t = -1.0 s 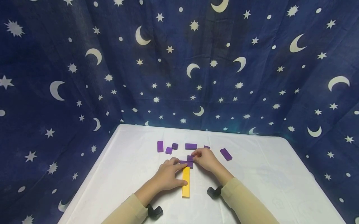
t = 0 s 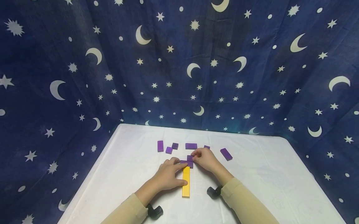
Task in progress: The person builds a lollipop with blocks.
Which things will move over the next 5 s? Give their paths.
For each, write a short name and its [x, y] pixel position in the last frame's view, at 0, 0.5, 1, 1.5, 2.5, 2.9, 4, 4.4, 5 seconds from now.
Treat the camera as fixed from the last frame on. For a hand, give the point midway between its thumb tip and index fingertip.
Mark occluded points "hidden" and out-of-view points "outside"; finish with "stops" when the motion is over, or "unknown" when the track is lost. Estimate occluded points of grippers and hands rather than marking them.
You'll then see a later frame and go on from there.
small purple square block: [207, 148] [207, 148] [207, 148] [207, 148] [207, 148] [207, 148] [206, 148] [206, 149] [200, 150]
right hand: [193, 158] [193, 157] [194, 157] [197, 156] [206, 153] [209, 151] [209, 150] [208, 151] [203, 152]

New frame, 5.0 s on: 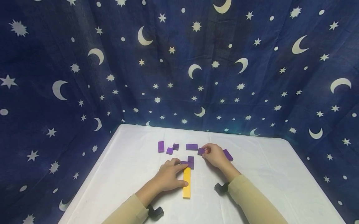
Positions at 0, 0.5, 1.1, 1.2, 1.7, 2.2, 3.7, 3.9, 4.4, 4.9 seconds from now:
small purple square block: [201, 151] [199, 152] [196, 153] [196, 153] [194, 153] [194, 153] stops
right hand: [204, 153] [202, 153] [199, 154] [198, 154] [197, 154] [196, 154] stops

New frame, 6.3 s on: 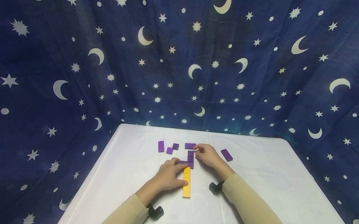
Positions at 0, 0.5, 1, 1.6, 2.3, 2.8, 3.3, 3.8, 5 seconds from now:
purple rectangular block: [227, 155] [227, 155] [227, 155] [227, 155] [227, 155] [227, 155] [226, 155] [224, 155] [215, 154]
right hand: [195, 153] [200, 152] [207, 151] [217, 151] [225, 152] [230, 154] [230, 156] [227, 157] [218, 157]

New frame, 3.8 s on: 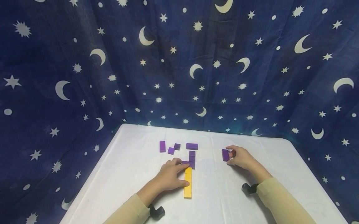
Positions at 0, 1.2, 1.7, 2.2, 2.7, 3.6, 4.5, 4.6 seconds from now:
purple rectangular block: [225, 155] [216, 155] [210, 155] [205, 156] [201, 157] [199, 157] stops
right hand: [228, 157] [219, 157] [212, 157] [207, 158] [204, 159] [201, 159] stops

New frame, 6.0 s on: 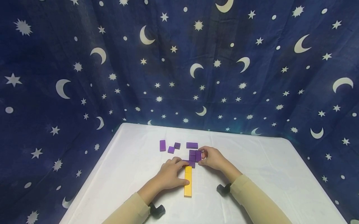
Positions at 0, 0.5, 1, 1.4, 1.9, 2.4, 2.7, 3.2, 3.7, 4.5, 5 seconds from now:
left hand: [191, 174] [190, 175] [190, 174] [190, 174] [190, 174] [190, 174] [190, 173] [191, 174] [190, 173] [188, 167] [181, 160]

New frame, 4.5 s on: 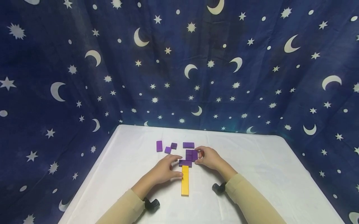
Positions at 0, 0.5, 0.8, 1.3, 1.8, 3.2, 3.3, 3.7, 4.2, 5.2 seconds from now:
small bright purple square block: [168, 150] [168, 150] [168, 150] [168, 150] [168, 150] [167, 151] [167, 150] [168, 150] [170, 150] [178, 154]
left hand: [184, 167] [178, 160] [174, 155] [169, 151] [168, 150] [168, 152] [168, 152] [168, 152] [171, 151] [178, 156]

